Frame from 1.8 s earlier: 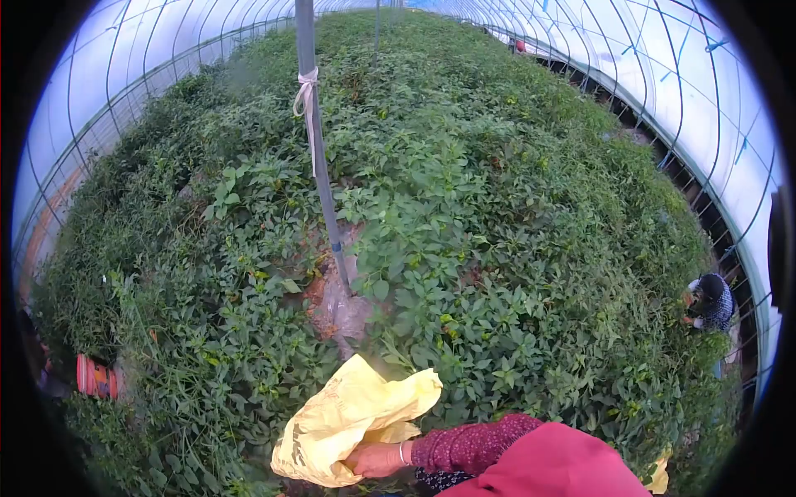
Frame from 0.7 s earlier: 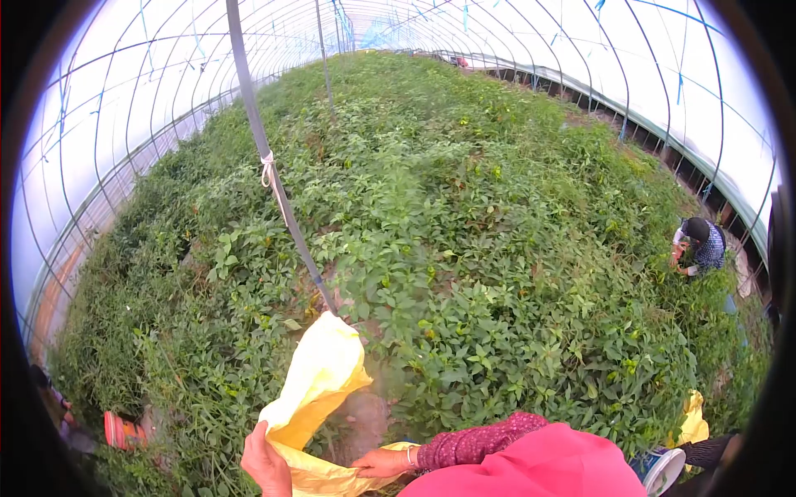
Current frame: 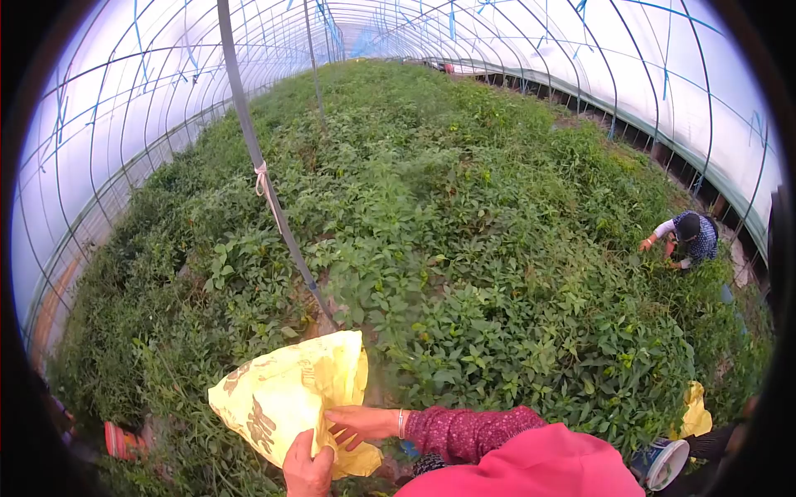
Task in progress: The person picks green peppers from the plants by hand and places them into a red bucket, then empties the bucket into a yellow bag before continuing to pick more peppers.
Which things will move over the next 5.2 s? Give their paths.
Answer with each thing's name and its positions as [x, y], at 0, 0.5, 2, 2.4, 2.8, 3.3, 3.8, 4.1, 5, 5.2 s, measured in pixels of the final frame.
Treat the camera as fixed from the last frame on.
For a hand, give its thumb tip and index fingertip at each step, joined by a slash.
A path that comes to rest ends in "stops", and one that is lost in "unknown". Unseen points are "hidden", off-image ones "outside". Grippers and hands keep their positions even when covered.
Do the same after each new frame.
yellow woven bag: [296, 398] [342, 427] [307, 462] [229, 474] outside [231, 397] [222, 179] [290, 252] stops
left hand: [325, 453]/[327, 445] [360, 472]/[372, 464] [288, 484]/[278, 475] outside outside [196, 365]/[197, 368] [231, 283]/[229, 281] [258, 393]/[258, 395] outside outside
right hand: [328, 414]/[322, 422] [332, 427]/[314, 431] [336, 476]/[319, 455] [366, 471]/[361, 467] [390, 471]/[388, 469] [389, 414]/[387, 415] [377, 386]/[377, 389] [371, 386]/[370, 388] [351, 440]/[351, 442] [353, 443]/[355, 444]

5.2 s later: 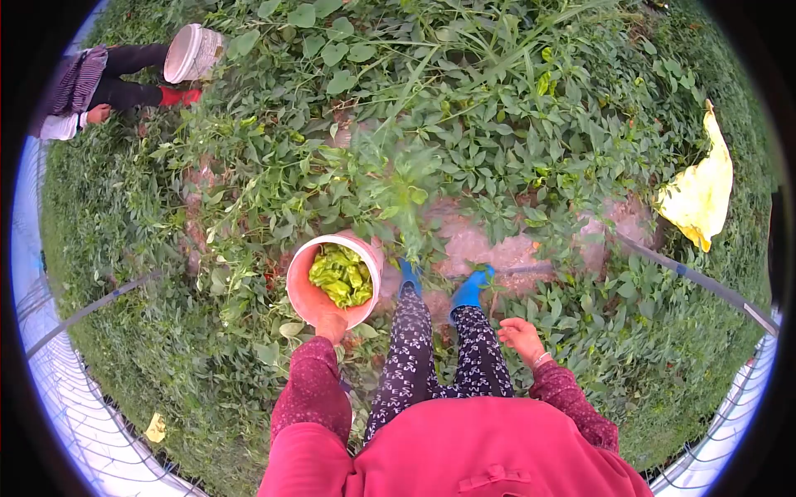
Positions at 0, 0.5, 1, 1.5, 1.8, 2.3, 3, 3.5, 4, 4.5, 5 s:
red bucket of green peppers: [335, 281] [338, 284] [337, 282] [328, 271] [333, 255] [383, 252] [570, 293] [608, 278] [588, 272] stops
left hand: [347, 327]/[341, 328] [346, 322]/[350, 326] [336, 316]/[344, 316] [334, 307]/[339, 308] [336, 292]/[339, 292] [361, 301]/[361, 297] [561, 315]/[560, 303] [601, 288]/[599, 280] [582, 276]/[573, 271] [591, 192]/[594, 192] [584, 175]/[584, 176]
right hand: [506, 330]/[501, 325] [495, 330]/[490, 326] [493, 331]/[490, 329] [493, 335]/[488, 331] [495, 341]/[492, 336] [496, 345]/[491, 340] [529, 356]/[524, 351] [530, 358]/[526, 353] [551, 310]/[549, 305] [569, 245]/[568, 240] [568, 230]/[565, 225]

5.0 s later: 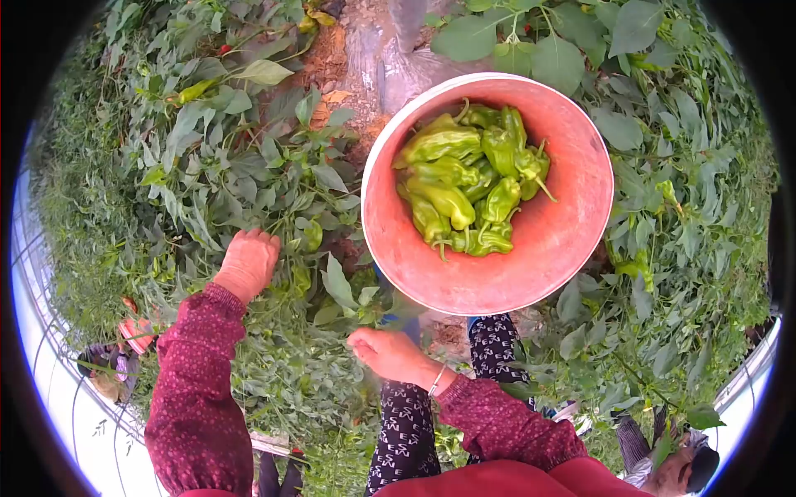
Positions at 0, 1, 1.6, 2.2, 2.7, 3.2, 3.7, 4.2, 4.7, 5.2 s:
stubby green pepper: hidden hidden hidden hidden hidden [319, 180] [347, 208] [332, 164] [492, 205] [492, 205]
left hand: [265, 261]/[269, 250] [270, 168]/[270, 139] [329, 180]/[326, 176] [324, 227]/[320, 200] [324, 265]/[327, 250] [326, 192]/[322, 194] [336, 233]/[329, 232] [305, 227]/[311, 231] [359, 213]/[358, 206] [328, 240]/[328, 221]
right hand: [358, 350]/[354, 341] [350, 345]/[349, 330] [347, 346]/[353, 335] [344, 347]/[341, 333] [343, 348]/[340, 335] [344, 352]/[337, 334] [342, 353]/[338, 338] [340, 352]/[336, 339] [344, 353]/[338, 341] [346, 357]/[343, 343]

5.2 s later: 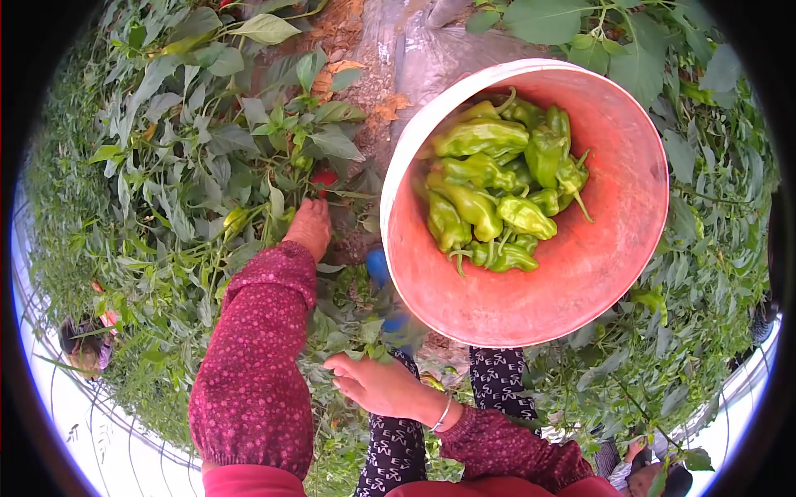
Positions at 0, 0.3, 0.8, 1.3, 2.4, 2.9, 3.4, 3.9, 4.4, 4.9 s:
red pepper: [323, 179] [323, 179] [323, 179] [343, 206] [306, 291] [259, 310] [279, 303] [306, 297] [318, 264] [306, 228]
left hand: [320, 234]/[322, 211] [321, 231]/[316, 221] [326, 197]/[319, 189] [328, 186]/[326, 182] [279, 224]/[295, 231] [258, 236]/[274, 246] [281, 234]/[289, 240] [284, 229]/[299, 235] [326, 244]/[302, 243] [230, 219]/[223, 214]
right hand: [341, 384]/[336, 366] [337, 381]/[331, 366] [339, 380]/[331, 361] [338, 381]/[327, 364] [332, 369]/[323, 357] [339, 343]/[333, 314] [330, 339]/[317, 317] [319, 353]/[320, 315] [321, 368]/[315, 339] [315, 371]/[309, 348]

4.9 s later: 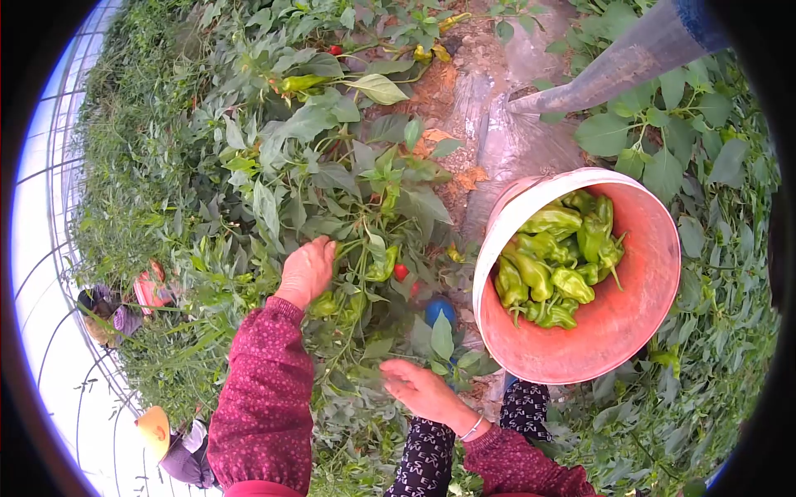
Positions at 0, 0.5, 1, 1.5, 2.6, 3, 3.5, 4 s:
long green pepper: hidden hidden hidden hidden [279, 258] [263, 333] [354, 243] hidden
left hand: [336, 248]/[327, 242] [321, 176]/[327, 158] [339, 205]/[333, 191] [322, 182]/[317, 166] [319, 252]/[321, 242] [315, 285]/[313, 279] [278, 192]/[299, 195] [327, 227]/[325, 213]

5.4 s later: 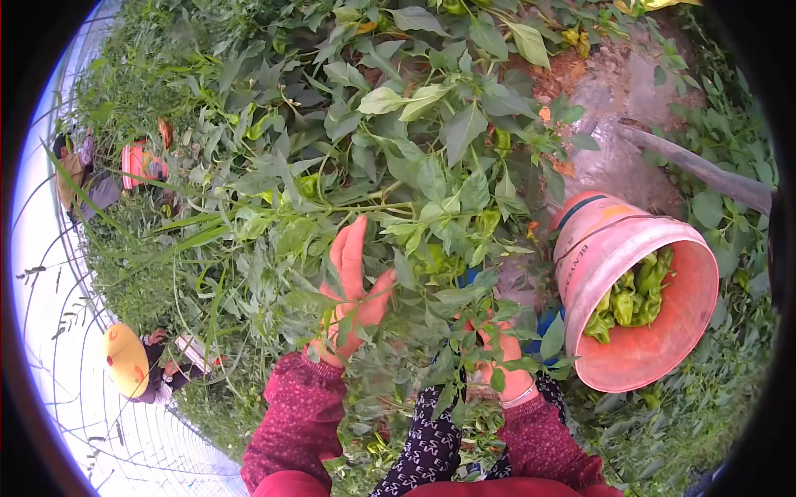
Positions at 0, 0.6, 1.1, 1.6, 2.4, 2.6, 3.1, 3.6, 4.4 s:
left hand: [386, 275]/[368, 228] [503, 316]/[509, 276] [351, 221]/[348, 193] [388, 275]/[379, 264] [370, 298]/[375, 279] [409, 301]/[396, 270] [386, 293]/[385, 257] [417, 342]/[428, 323] [518, 411]/[529, 400]
right hand: [487, 333]/[477, 318] [479, 359]/[483, 338] [512, 310]/[492, 314] [493, 322]/[488, 319] [480, 330]/[477, 320] [475, 333]/[470, 315] [458, 344]/[457, 313] [477, 361]/[472, 330] [666, 412]/[671, 408]

